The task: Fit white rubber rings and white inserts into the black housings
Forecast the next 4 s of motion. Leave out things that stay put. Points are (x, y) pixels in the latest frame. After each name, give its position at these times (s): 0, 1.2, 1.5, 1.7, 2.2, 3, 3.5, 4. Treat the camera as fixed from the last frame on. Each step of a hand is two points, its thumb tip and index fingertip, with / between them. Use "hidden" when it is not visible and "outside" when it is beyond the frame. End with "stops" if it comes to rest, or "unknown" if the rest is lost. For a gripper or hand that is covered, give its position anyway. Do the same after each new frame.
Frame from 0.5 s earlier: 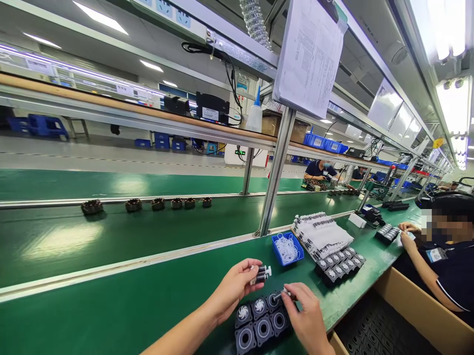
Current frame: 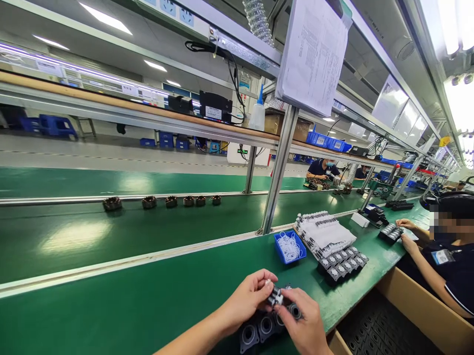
block of black housings: (267, 321) (267, 321) (267, 321) (267, 321) (267, 321) (272, 316) (280, 320) (329, 307)
bunch of white inserts: (271, 294) (274, 305) (270, 317) (264, 305) (262, 324) hidden hidden hidden
white insert with shaft: hidden (288, 292) (288, 292) (288, 292) (288, 292) (288, 292) (275, 297) (309, 281)
white insert with shaft: (278, 298) (296, 310) hidden hidden hidden (283, 317) (281, 318) (303, 304)
white insert with shaft: hidden hidden (280, 321) (289, 306) (281, 314) (266, 327) (265, 327) (291, 311)
left hand: (277, 282)/(276, 283) (277, 319)/(285, 306) (272, 331)/(285, 277) (268, 315)/(278, 279) (262, 337)/(281, 282) outside/(264, 316) outside/(255, 295) unknown
right hand: (280, 306)/(281, 292) (295, 313)/(293, 294) (285, 330)/(276, 315) (291, 313)/(287, 299) (277, 333)/(268, 316) (271, 348)/(282, 297) outside/(278, 288) (296, 328)/(303, 280)

